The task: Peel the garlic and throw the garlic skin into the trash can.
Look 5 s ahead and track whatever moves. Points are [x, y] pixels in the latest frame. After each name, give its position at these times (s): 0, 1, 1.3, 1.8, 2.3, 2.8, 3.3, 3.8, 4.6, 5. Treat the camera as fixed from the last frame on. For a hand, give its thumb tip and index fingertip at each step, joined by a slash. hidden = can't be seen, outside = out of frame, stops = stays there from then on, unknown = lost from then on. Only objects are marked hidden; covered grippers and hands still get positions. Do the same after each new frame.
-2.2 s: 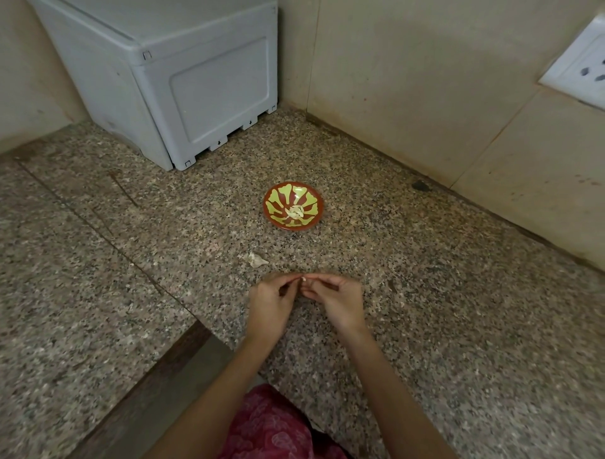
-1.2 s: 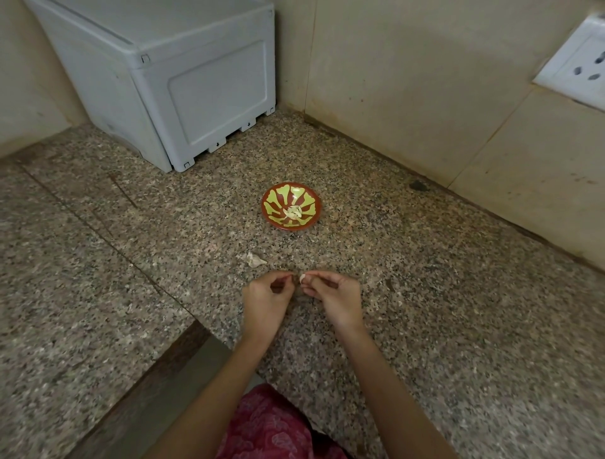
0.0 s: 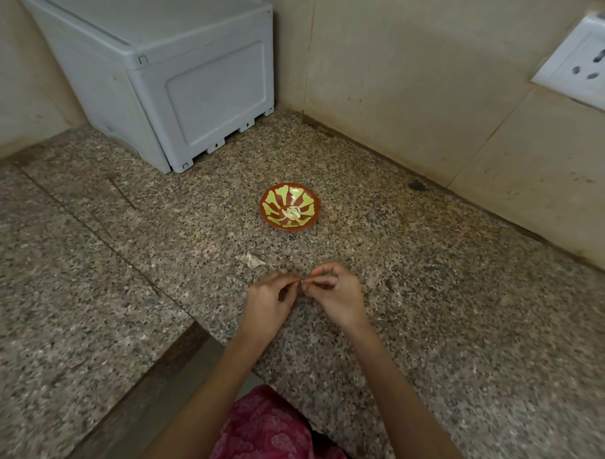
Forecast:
garlic clove: [302, 280] [300, 283] [301, 281] [302, 277] [312, 255] stops
garlic skin scraps: hidden hidden hidden hidden [282, 272] [282, 272] [298, 276] [317, 281] outside outside
left hand: [294, 288]/[300, 278] [294, 291]/[297, 282] [288, 288]/[296, 279] [296, 284]/[298, 274] [258, 290]/[265, 276] [255, 293]/[263, 279] [253, 301]/[262, 288] [236, 319]/[245, 307] outside outside
right hand: [301, 288]/[311, 276] [306, 285]/[301, 281] [308, 283]/[303, 279] [303, 277]/[304, 277] [319, 259]/[311, 248] [305, 319]/[281, 282] [326, 322]/[299, 309] [323, 290]/[319, 280] outside outside

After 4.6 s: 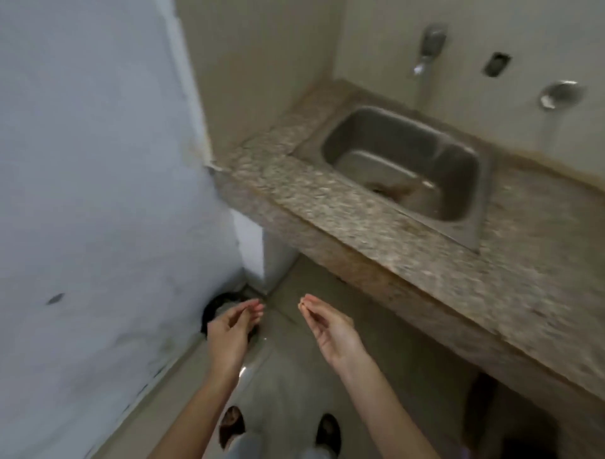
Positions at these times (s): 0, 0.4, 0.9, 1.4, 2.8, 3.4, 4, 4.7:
garlic skin scraps: [302, 303] [226, 306] [223, 318] hidden hidden hidden hidden hidden
left hand: [249, 309]/[259, 302] [207, 313]/[207, 313] [208, 327]/[214, 322] [219, 316]/[221, 314] [564, 394]/[584, 406] outside outside outside
right hand: [303, 309]/[303, 301] [226, 309]/[227, 306] [225, 322]/[222, 318] [230, 308]/[225, 304] outside outside outside outside

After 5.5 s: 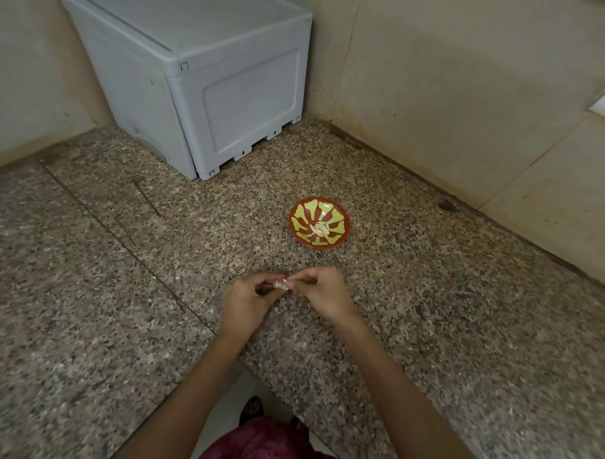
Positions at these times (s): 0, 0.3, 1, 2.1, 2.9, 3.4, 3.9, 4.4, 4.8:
garlic clove: hidden [301, 281] hidden [327, 313] [320, 306] [335, 310] [330, 310] stops
left hand: [286, 292]/[285, 276] [284, 293]/[285, 271] [298, 320]/[302, 307] [316, 316]/[325, 307] [305, 310]/[312, 298] [325, 314]/[330, 303] [317, 305]/[323, 299] [318, 303]/[321, 291] [313, 304]/[319, 295]
right hand: [288, 285]/[287, 283] [305, 284]/[301, 278] [331, 321]/[325, 306] [330, 318]/[329, 311] [325, 313]/[322, 302] [336, 314]/[335, 306] [333, 310]/[334, 304] stops

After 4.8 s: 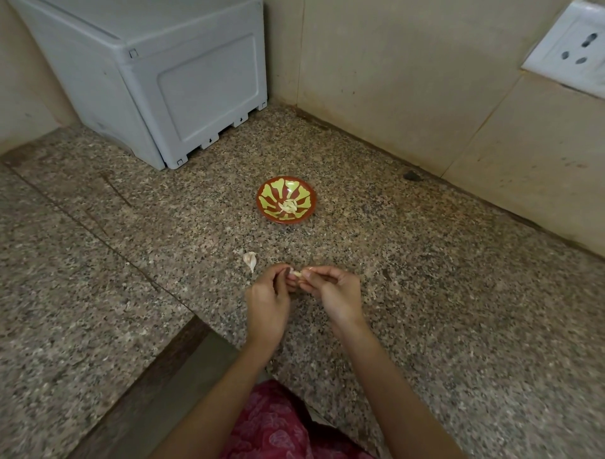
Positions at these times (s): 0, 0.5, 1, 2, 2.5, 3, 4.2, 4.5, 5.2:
garlic clove: [296, 274] [303, 274] [308, 274] [313, 247] stops
garlic skin scraps: hidden hidden hidden [298, 286] [305, 293] [312, 299] outside outside outside
left hand: [281, 272]/[286, 264] [295, 280]/[294, 272] [290, 274]/[294, 268] [264, 282]/[263, 281] [256, 287]/[259, 282] [255, 295]/[259, 289] outside outside outside
right hand: [305, 274]/[305, 271] [309, 276]/[309, 270] [315, 273]/[309, 270] [316, 251]/[319, 247] [313, 300]/[277, 289] [336, 318]/[311, 307] outside outside outside

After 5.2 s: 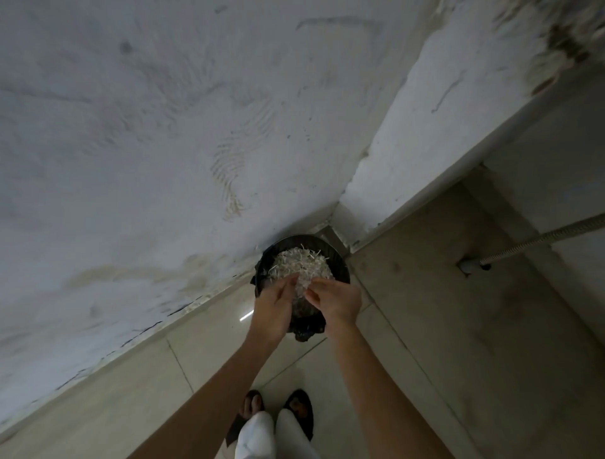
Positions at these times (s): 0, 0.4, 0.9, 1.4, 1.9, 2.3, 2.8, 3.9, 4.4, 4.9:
left hand: [291, 278]/[299, 271] [314, 278]/[312, 262] [321, 296]/[339, 298] unknown
right hand: [311, 291]/[310, 287] [322, 292]/[311, 275] [387, 323]/[372, 299] unknown

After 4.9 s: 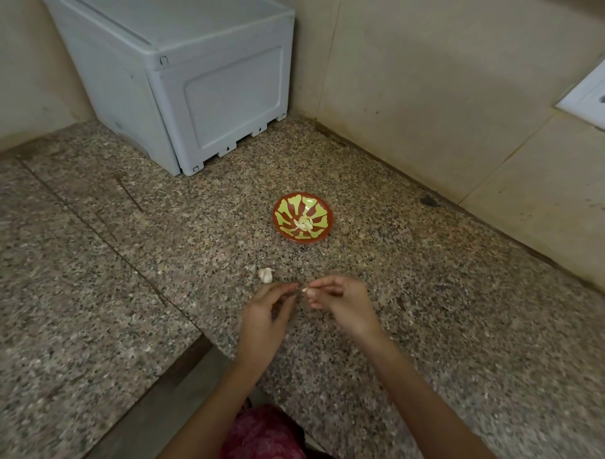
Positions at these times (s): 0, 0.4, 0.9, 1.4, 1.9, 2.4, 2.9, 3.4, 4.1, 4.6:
garlic clove: [304, 290] [311, 296] [310, 294] [307, 292] [308, 295] [313, 289] [310, 293] [319, 297] [316, 301] [314, 300]
left hand: [292, 299]/[297, 283] [305, 301]/[307, 291] [300, 296]/[308, 288] [297, 296]/[301, 284] [298, 301]/[305, 286] [300, 297]/[306, 285] [299, 292]/[301, 281] [312, 304]/[316, 291] [306, 308]/[315, 299] [307, 308]/[312, 297]
right hand: [310, 293]/[309, 286] [316, 301]/[313, 295] [315, 300]/[313, 293] [313, 297]/[310, 290] [313, 300]/[311, 293] [317, 294]/[316, 286] [313, 300]/[313, 288] [322, 298]/[319, 296] [318, 296]/[316, 294] [317, 297]/[315, 295]

